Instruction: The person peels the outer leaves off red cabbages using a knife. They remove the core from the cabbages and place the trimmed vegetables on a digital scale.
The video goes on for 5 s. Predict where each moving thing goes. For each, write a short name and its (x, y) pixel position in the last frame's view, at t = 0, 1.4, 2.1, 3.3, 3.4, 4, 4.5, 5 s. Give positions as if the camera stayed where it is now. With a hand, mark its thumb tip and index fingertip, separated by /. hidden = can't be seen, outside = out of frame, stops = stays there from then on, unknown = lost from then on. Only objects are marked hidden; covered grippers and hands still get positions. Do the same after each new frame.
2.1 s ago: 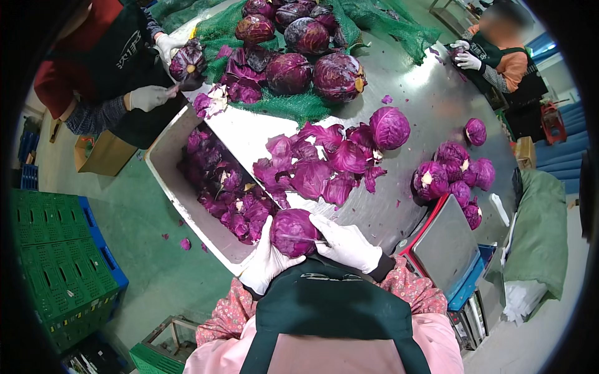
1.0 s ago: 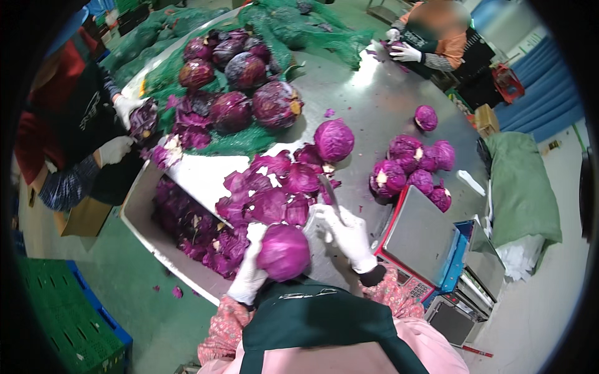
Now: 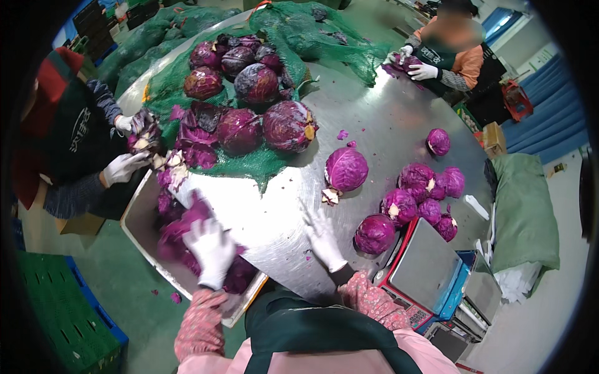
curved knife with wooden handle: (307, 215) (471, 182) (495, 186) (459, 169) (460, 171) (468, 178) (343, 237) (323, 246)
peeled red cabbage: (374, 234) (374, 234) hidden (397, 212) (403, 203) (413, 194) stops
peeled red cabbage: (346, 169) (346, 169) hidden (408, 191) (418, 183) (434, 184) stops
peeled red cabbage: (438, 141) (438, 141) (438, 141) (451, 160) (450, 162) (461, 156) (284, 237) (284, 259)
peeled red cabbage: (399, 207) (399, 207) (452, 212) (454, 205) stops
peeled red cabbage: (416, 181) (434, 161) (466, 206) hidden hidden (469, 202) stops
peeled red cabbage: (452, 182) (452, 182) (478, 217) (481, 244) stops
left hand: (227, 235)/(220, 228) (429, 152)/(423, 144) (465, 203)/(468, 195) (388, 220)/(394, 183) (403, 199)/(406, 169) (425, 153)/(425, 152) (264, 239)/(269, 222) (299, 275)/(262, 245)
right hand: (308, 230)/(307, 214) (468, 189)/(464, 189) (492, 191)/(493, 190) (458, 155)/(451, 160) (459, 156)/(452, 160) (470, 149)/(457, 149) (344, 217)/(328, 223) (299, 263)/(302, 241)

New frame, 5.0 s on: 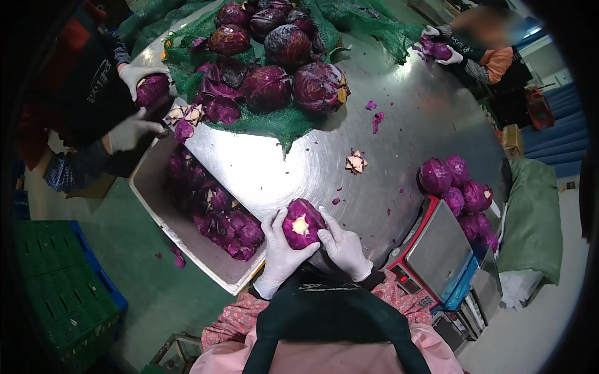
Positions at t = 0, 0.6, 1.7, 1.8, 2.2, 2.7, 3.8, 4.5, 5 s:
curved knife with wooden handle: (345, 214) (320, 222) hidden hidden (319, 236) (347, 204) hidden (360, 214) (500, 228)
peeled red cabbage: (303, 224) (315, 223) (306, 233) (306, 237) (315, 234) (299, 242) (270, 239) (327, 210) (488, 216)
bright purple cabbage leaf: hidden hidden (337, 204) (360, 197) (349, 191) stops
left hand: (315, 244)/(281, 208) (323, 242)/(299, 205) (309, 257)/(291, 211) (307, 264)/(294, 215) (327, 248)/(300, 212) (293, 253)/(285, 221) (237, 231)/(255, 218) (310, 218)/(305, 181) (412, 196)/(414, 181)
right hand: (318, 230)/(323, 207) (322, 227)/(330, 211) (347, 195)/(353, 190) (353, 196)/(369, 182) (321, 245)/(334, 215) (344, 202)/(350, 202) (340, 215)/(341, 214) (361, 221)/(351, 191) (497, 217)/(499, 207)

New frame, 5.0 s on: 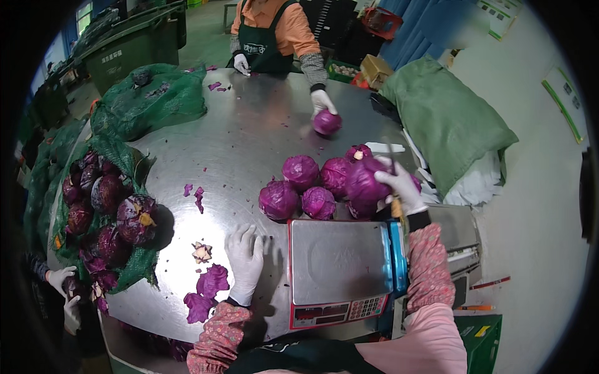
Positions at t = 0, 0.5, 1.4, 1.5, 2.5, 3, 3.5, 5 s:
curved knife with wooden handle: (393, 180) (315, 195) (193, 218) (205, 230) (219, 308) (225, 306) (220, 305) hidden
large dark red cabbage: (139, 220) (139, 220) (157, 216) (169, 244) (186, 317) (190, 317) (193, 337) (194, 322)
cut cabbage core piece: (201, 252) (188, 276) hidden hidden hidden hidden hidden hidden
bright purple cabbage leaf: (212, 280) (195, 307) hidden hidden hidden hidden hidden hidden
bright purple cabbage leaf: (198, 306) (180, 323) hidden hidden hidden hidden hidden hidden
left hand: (265, 241)/(257, 226) (220, 272)/(206, 259) (171, 223)/(146, 206) (183, 264)/(154, 238) (207, 326)/(172, 310) (212, 324)/(183, 308) (219, 353)/(176, 342) (203, 330)/(174, 319)
right hand: (377, 176)/(376, 160) (334, 208)/(329, 209) (184, 198)/(177, 208) (193, 218)/(188, 232) (231, 318)/(229, 314) (235, 312)/(232, 306) (220, 318)/(219, 318) (202, 262)/(209, 251)

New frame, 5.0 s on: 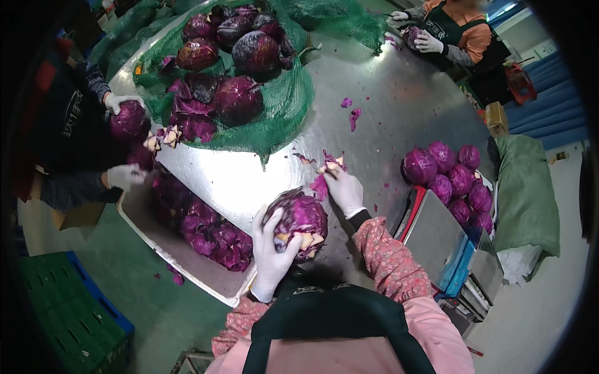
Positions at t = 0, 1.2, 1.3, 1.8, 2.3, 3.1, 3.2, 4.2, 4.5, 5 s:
curved knife with wooden handle: hidden (327, 182) (315, 183) (306, 222) (299, 204) (329, 175) (299, 213) (287, 224) (317, 197) (294, 205)
large dark red cabbage: (296, 225) (285, 229) (287, 230) (276, 229) (281, 225) (262, 238) (265, 236) (282, 235) stops
small purple cabbage leaf strip: (320, 186) (350, 210) stops
dark purple cabbage leaf: hidden (315, 182) (306, 177) (306, 177) (306, 177) (303, 149) (308, 143) stops
purple cabbage leaf: hidden hidden hidden hidden hidden hidden hidden hidden (309, 211) (301, 186)
left hand: (294, 238)/(272, 211) (293, 242)/(261, 212) (290, 247)/(259, 214) (277, 242)/(242, 216) (290, 231)/(260, 205) (266, 248)/(234, 243) (273, 243)/(235, 239) (298, 247)/(262, 214) (289, 246)/(253, 215) (286, 244)/(257, 227)
right hand: (324, 173)/(332, 167) (323, 187)/(324, 183) (310, 188)/(314, 179) (299, 230)/(313, 199) (305, 213)/(307, 203) (314, 182)/(332, 167) (293, 232)/(306, 190) (297, 235)/(295, 221) (320, 203)/(325, 195) (292, 225)/(300, 203)

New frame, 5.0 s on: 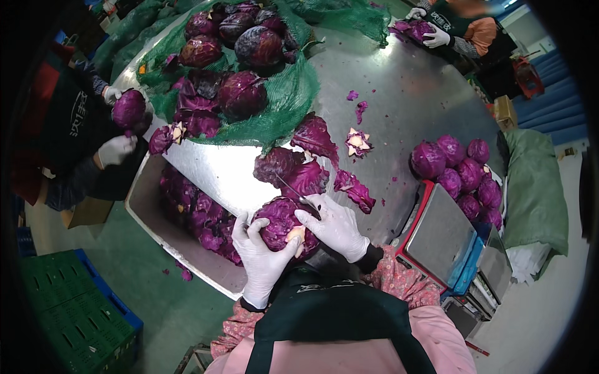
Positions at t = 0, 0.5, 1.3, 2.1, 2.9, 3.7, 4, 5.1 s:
curved knife with wooden handle: (299, 198) (348, 157) (316, 222) hidden (317, 192) (305, 213) (318, 198) (308, 172)
large dark red cabbage: (285, 228) (284, 229) (300, 227) (286, 238) (286, 239) (279, 228) (270, 225) (290, 207)
left hand: (292, 237)/(262, 220) (282, 241)/(252, 213) (309, 238)/(289, 203) (280, 271)/(272, 229) (287, 257)/(264, 220) (297, 226)/(271, 197) (277, 222)/(259, 194) (296, 211)/(283, 179)
right hand: (297, 218)/(306, 196) (335, 174)/(356, 158) (319, 233)/(329, 213) (324, 186)/(343, 154) (321, 212)/(322, 200) (304, 226)/(308, 202) (316, 206)/(315, 196) (315, 181)/(319, 180)

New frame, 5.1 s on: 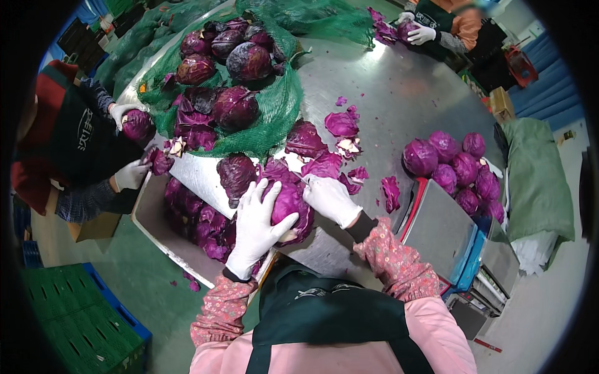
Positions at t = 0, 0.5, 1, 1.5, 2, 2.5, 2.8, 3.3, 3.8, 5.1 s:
curved knife with wooden handle: (301, 178) (304, 203) (321, 175) (339, 165) (298, 180) (304, 176) (324, 174) hidden hidden (319, 216)
large dark red cabbage: (284, 211) (279, 205) (280, 205) (262, 199) (269, 201) (276, 201) (251, 213) (248, 218) (206, 235) (290, 240)
left hand: (290, 215)/(276, 185) (264, 195)/(250, 184) (260, 199)/(255, 178) (239, 187)/(233, 179) (262, 198)/(246, 176) (293, 191)/(265, 172) (249, 219)/(222, 188) (242, 233)/(221, 198) (181, 248)/(194, 224) (266, 243)/(299, 255)
right hand: (309, 186)/(313, 185) (301, 210)/(311, 184) (313, 183)/(322, 175) (327, 169)/(347, 147) (292, 195)/(295, 181) (304, 196)/(310, 184) (321, 185)/(322, 179) (275, 196)/(284, 181) (266, 217)/(277, 176) (314, 247)/(313, 221)

